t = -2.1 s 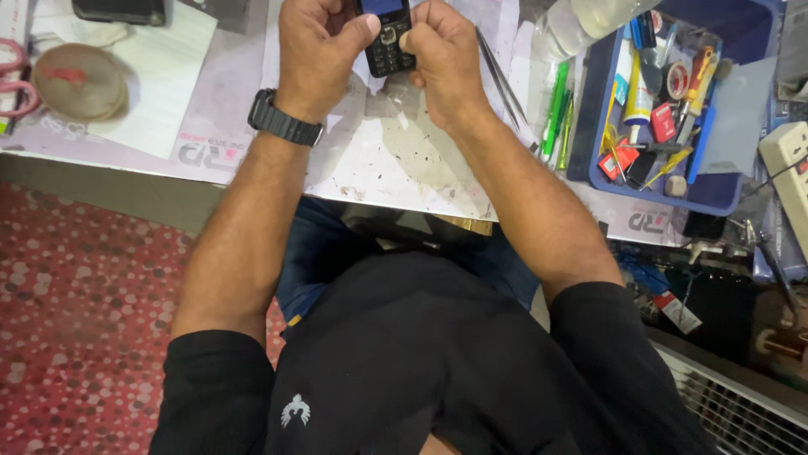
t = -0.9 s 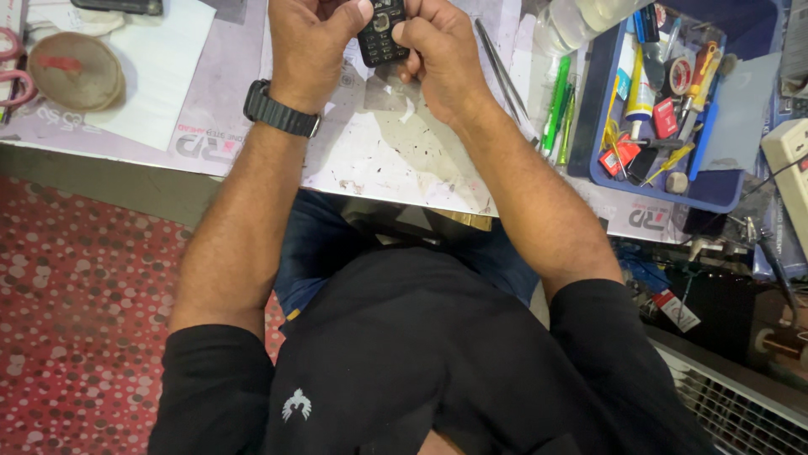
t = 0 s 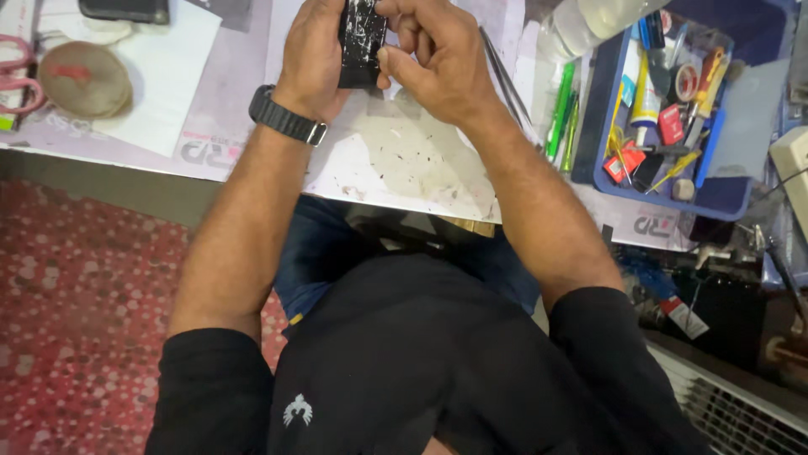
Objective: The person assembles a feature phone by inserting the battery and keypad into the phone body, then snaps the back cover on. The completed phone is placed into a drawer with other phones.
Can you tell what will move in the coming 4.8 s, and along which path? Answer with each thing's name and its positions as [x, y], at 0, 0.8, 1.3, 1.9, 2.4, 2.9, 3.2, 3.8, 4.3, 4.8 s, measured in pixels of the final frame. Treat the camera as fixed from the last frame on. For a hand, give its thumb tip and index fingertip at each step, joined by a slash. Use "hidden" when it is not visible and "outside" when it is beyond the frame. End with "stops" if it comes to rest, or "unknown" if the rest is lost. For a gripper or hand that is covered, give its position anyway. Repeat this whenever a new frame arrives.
black feature phone: [361, 35] [368, 46] [370, 66] [372, 87] [393, 90] [385, 78] [375, 81] [373, 83] [384, 79] [405, 76]
battery wrapped in shiny black tape: [362, 28] [376, 56] [421, 94] [471, 136] hidden hidden hidden hidden hidden hidden
right hand: [383, 52]/[383, 9] [382, 60]/[409, 51] unknown

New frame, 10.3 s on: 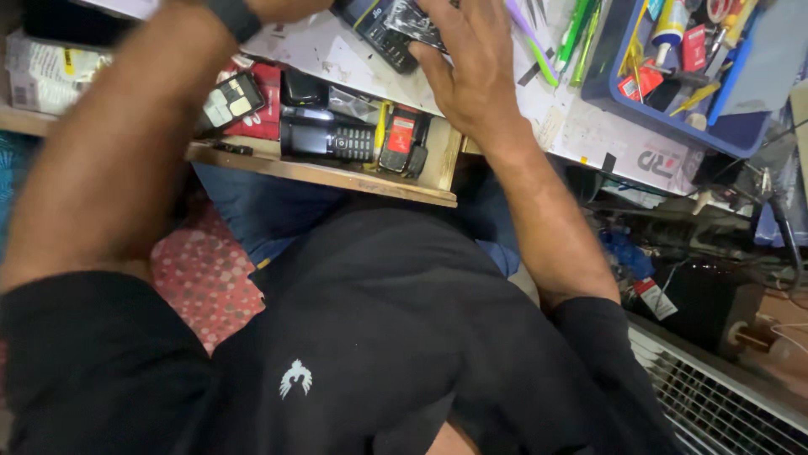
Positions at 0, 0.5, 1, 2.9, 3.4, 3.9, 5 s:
black feature phone: [379, 25] [392, 51] [388, 43] [392, 36] [361, 83] [333, 126] [333, 129]
battery wrapped in shiny black tape: [414, 21] [408, 28] [394, 20] [394, 29] [363, 79] [335, 123] [338, 135]
wooden drawer: [240, 120] [240, 120] [240, 120] [240, 120] [240, 120] [240, 120] [292, 89]
right hand: [417, 48]/outside [408, 55]/[417, 17] [423, 61]/[415, 26] [379, 55]/[395, 18] unknown

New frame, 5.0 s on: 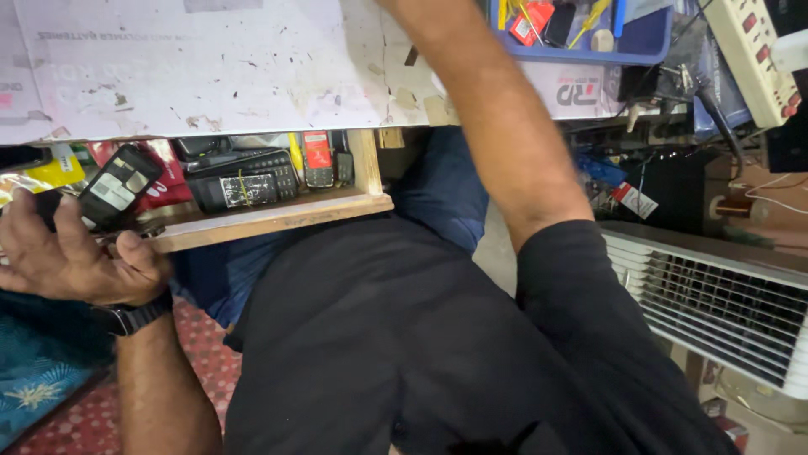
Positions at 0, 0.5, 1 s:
wooden drawer: [158, 196] [138, 218] hidden
left hand: [129, 235]/[66, 189] [147, 239]/[60, 192] unknown

